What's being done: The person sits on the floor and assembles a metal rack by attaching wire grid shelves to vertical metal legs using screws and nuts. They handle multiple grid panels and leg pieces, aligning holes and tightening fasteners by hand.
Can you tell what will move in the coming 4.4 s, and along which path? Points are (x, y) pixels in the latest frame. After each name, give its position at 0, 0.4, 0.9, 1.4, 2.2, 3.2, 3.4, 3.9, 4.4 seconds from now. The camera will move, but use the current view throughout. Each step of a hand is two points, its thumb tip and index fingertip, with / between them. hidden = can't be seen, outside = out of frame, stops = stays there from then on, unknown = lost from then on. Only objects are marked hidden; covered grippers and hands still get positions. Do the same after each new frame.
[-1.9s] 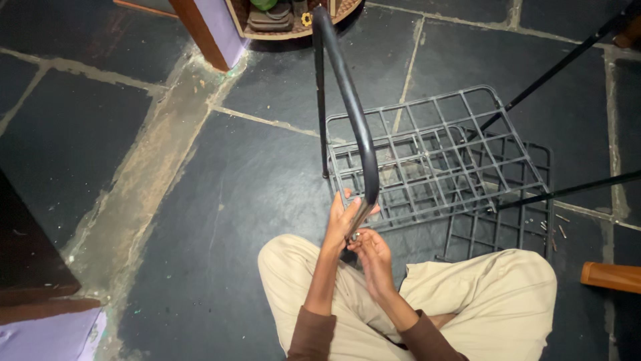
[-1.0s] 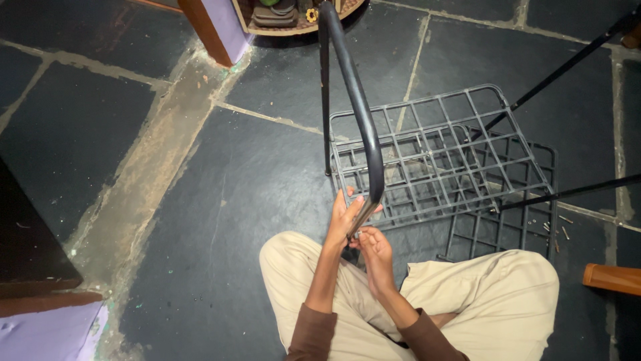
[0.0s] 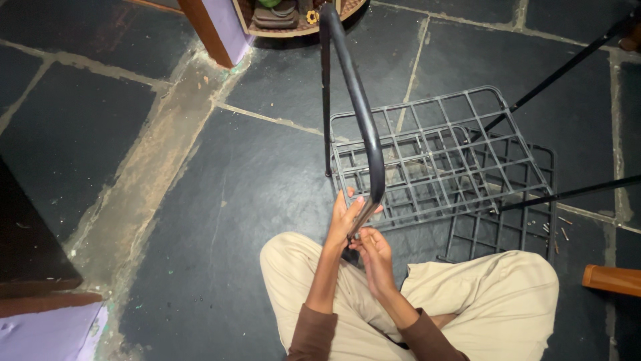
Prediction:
right hand: (367, 233)/(359, 232) (368, 232)/(359, 233) (364, 234)/(359, 231) (364, 236)/(362, 231) (370, 235)/(363, 231) (368, 233)/(366, 247) (364, 234)/(364, 247) (349, 248)/(346, 238) (348, 242)/(342, 232)

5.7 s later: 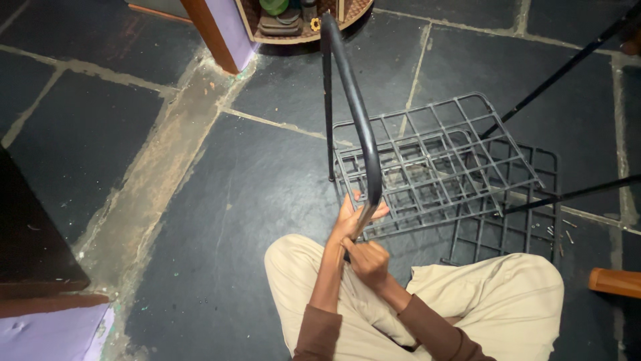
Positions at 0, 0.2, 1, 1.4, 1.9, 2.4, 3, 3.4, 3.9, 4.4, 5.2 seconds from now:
gray wire grid shelf: (434, 164) (432, 165) (418, 176) (418, 181) stops
small silver screw: hidden hidden hidden hidden hidden hidden (410, 252) (394, 242) (399, 251) (402, 252) (407, 250)
left hand: (368, 204)/(359, 198) (367, 205)/(360, 198) (359, 199)/(350, 195) (354, 260)/(349, 255) (528, 358)/(525, 355) (472, 316)/(476, 322) (405, 252)/(408, 247) (389, 239)/(389, 237) (401, 248)/(399, 248) stops
right hand: (350, 246)/(345, 238) (350, 247)/(344, 238) (388, 268)/(384, 266) (450, 224)/(447, 222) (443, 169)/(443, 169) (444, 183)/(442, 182) (409, 248)/(411, 246) (411, 240)/(409, 243) (402, 252)/(398, 250) (407, 244)/(401, 240) (410, 241)/(406, 241)

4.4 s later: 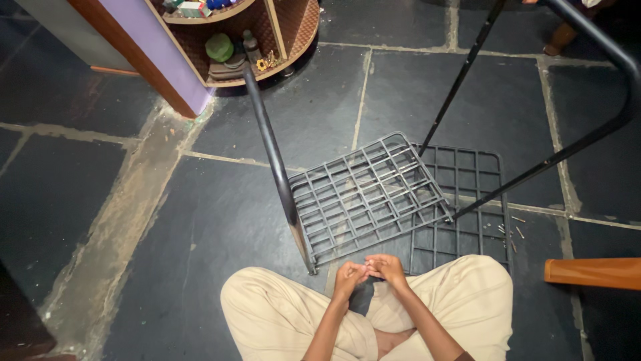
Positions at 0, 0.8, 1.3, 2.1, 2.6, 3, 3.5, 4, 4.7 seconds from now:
left hand: (365, 265)/(364, 266) (362, 262)/(364, 264) (362, 262)/(362, 265) (355, 256)/(360, 267) (357, 259)/(360, 267) (354, 255)/(359, 269) (357, 261)/(359, 270) (359, 263)/(361, 271) (358, 258)/(364, 267)

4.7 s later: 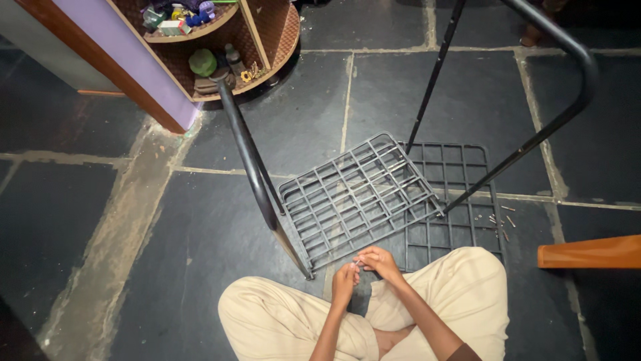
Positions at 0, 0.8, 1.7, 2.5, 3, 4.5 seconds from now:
small silver screw: (358, 264) (358, 263) (365, 265) (375, 262) (358, 260) (362, 266)
left hand: (354, 261)/(360, 269) (354, 262)/(361, 269) (361, 268)/(364, 273) (360, 273)/(366, 274) (356, 266)/(360, 268) (359, 267)/(359, 269)
right hand: (360, 255)/(357, 253) (358, 259)/(355, 256) (367, 251)/(367, 260) (373, 244)/(370, 246) (361, 256)/(362, 261) (363, 261)/(365, 263)

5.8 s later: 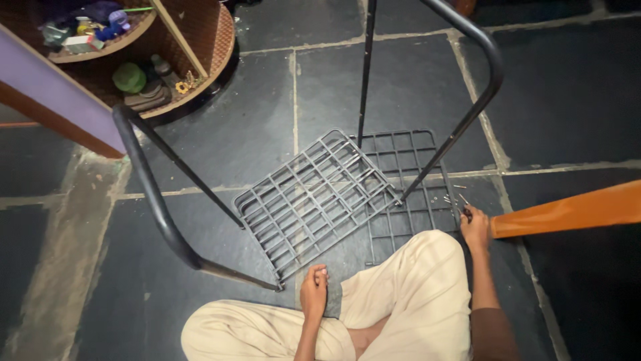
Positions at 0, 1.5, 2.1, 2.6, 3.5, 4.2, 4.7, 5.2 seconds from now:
gray wire grid shelf: (316, 201) (314, 200) (266, 185) (260, 99) (389, 148) (551, 157) (529, 167) (445, 144)
metal rack frame with black U-shaped legs: (319, 208) (319, 208) (319, 208) (319, 208) (319, 208) (323, 208) (304, 206) (265, 212)
left hand: (323, 272)/(323, 268) (305, 246)/(305, 241) (262, 192)/(260, 190) (256, 209)/(256, 203) (330, 281)/(329, 272) (329, 244)/(330, 241) (283, 243)/(292, 237) (237, 251)/(244, 247)
right hand: (462, 209)/(466, 199) (382, 222)/(385, 223) (374, 218)/(372, 219) (368, 226)/(365, 214) (461, 275)/(460, 261) (541, 286)/(539, 276) (526, 277)/(517, 260) (487, 225)/(491, 227)

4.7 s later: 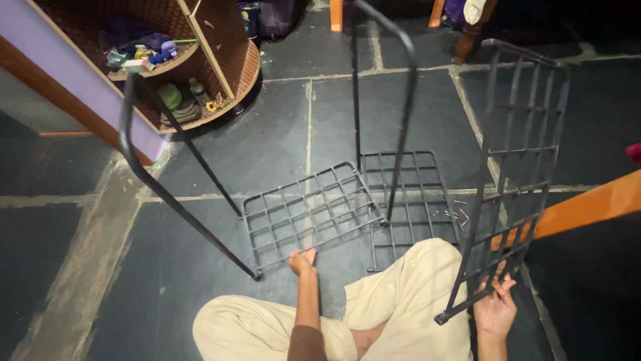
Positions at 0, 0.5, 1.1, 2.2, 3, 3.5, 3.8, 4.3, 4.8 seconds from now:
gray wire grid shelf: (516, 180) (441, 158) (404, 183) (392, 178) stops
metal rack frame with black U-shaped legs: (311, 215) (275, 217) (266, 223) stops
left hand: (290, 246)/(298, 242) (247, 250)/(253, 247) (249, 257)/(238, 262) (331, 245)/(332, 246) (332, 250)/(332, 249) stops
right hand: (515, 281)/(507, 265) (480, 232)/(483, 234) (436, 218)/(438, 220) (336, 249)/(339, 245) stops

